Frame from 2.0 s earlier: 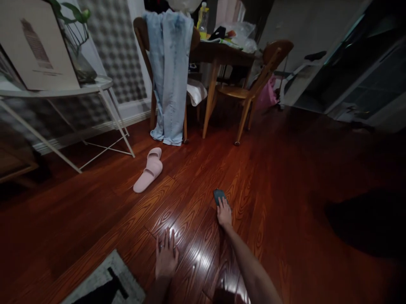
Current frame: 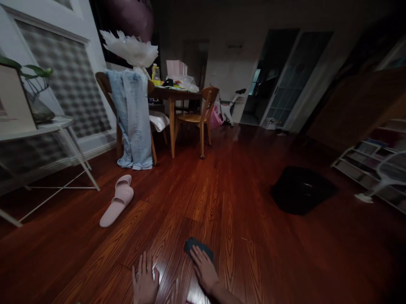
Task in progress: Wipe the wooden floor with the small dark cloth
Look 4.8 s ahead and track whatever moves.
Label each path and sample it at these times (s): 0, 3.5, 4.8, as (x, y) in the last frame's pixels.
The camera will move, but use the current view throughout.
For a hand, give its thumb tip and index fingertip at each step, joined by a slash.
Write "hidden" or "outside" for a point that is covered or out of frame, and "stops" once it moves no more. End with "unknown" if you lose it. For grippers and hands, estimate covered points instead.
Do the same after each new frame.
small dark teal cloth: (197, 250) (210, 249) (195, 267)
left hand: (153, 270)/(151, 254) (155, 287)/(154, 270) (156, 288)/(152, 270)
right hand: (196, 268)/(189, 251) (204, 264)/(202, 248) (199, 287)/(190, 269)

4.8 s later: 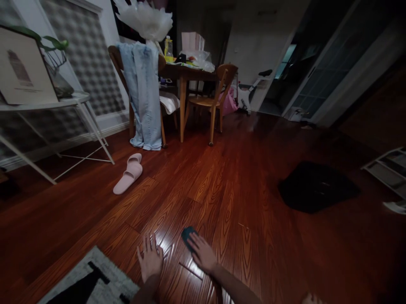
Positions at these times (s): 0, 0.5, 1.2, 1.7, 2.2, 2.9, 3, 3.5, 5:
small dark teal cloth: (191, 239) (199, 228) (243, 226) (190, 230) (211, 220) (182, 234) (181, 235) (227, 222) (202, 228)
right hand: (193, 255)/(187, 240) (190, 238)/(194, 225) (236, 230)/(238, 223) (181, 240)/(183, 228) (209, 227)/(207, 216) (178, 250)/(177, 233) (177, 251)/(175, 234) (220, 227)/(223, 217) (192, 239)/(197, 227)

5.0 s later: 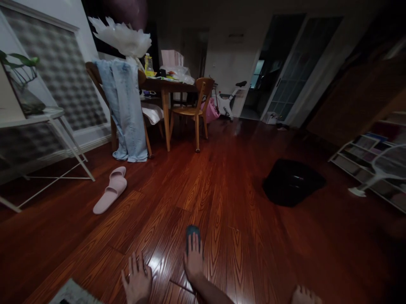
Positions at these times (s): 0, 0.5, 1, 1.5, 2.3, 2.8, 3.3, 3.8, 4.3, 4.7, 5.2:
small dark teal cloth: (193, 237) (192, 235) (192, 250) (201, 231) (174, 257) (209, 234) (178, 255) (178, 293) (196, 249) (169, 289) (203, 226)
right hand: (184, 251)/(188, 236) (186, 246)/(186, 231) (181, 266)/(183, 248) (197, 242)/(196, 230) (170, 269)/(166, 253) (201, 243)/(202, 232) (176, 272)/(172, 255) outside/(169, 303) (198, 265)/(187, 251) outside/(161, 295) (202, 240)/(195, 225)

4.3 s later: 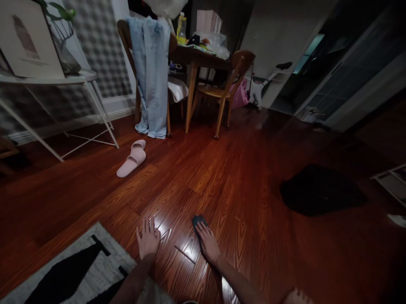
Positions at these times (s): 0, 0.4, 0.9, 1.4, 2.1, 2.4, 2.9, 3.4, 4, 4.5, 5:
small dark teal cloth: (200, 228) (174, 253) (210, 210) (167, 210) (220, 211) (189, 220) (197, 212) (178, 218) (193, 215) (192, 211) (190, 208)
right hand: (201, 241)/(192, 227) (176, 267)/(167, 254) (207, 222)/(202, 207) (168, 219)/(161, 211) (214, 217)/(216, 205) (187, 235)/(183, 219) (195, 221)/(192, 208) (177, 225)/(172, 213) (191, 229)/(188, 213) (190, 226)/(186, 211) (190, 223)/(185, 208)

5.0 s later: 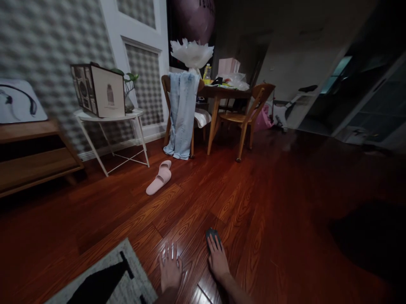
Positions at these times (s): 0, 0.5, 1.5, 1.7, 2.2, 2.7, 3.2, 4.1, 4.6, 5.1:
small dark teal cloth: (213, 239) (224, 235) (224, 233) (224, 233) (216, 239) (215, 236) (224, 236) (274, 255) (202, 243) (259, 245)
right hand: (214, 258)/(207, 238) (222, 244)/(219, 231) (221, 244)/(219, 230) (221, 244)/(219, 231) (210, 254)/(210, 237) (211, 250)/(208, 233) (214, 244)/(217, 233) (262, 254)/(270, 247) (196, 256)/(197, 240) (250, 249)/(252, 239)

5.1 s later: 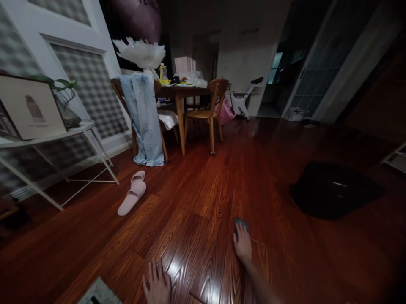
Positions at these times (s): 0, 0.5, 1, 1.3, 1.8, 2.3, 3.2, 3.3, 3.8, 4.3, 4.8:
small dark teal cloth: (241, 229) (218, 235) (189, 244) (244, 228) (226, 235) (182, 248) (207, 240) (194, 246) (206, 234) (209, 244) (194, 241)
right hand: (235, 235)/(235, 225) (211, 246)/(213, 233) (191, 263)/(184, 247) (238, 234)/(239, 225) (219, 244)/(222, 233) (181, 268)/(175, 251) (199, 252)/(199, 237) (187, 262)/(187, 245) (204, 247)/(200, 233) (198, 254)/(200, 240) (191, 252)/(188, 241)

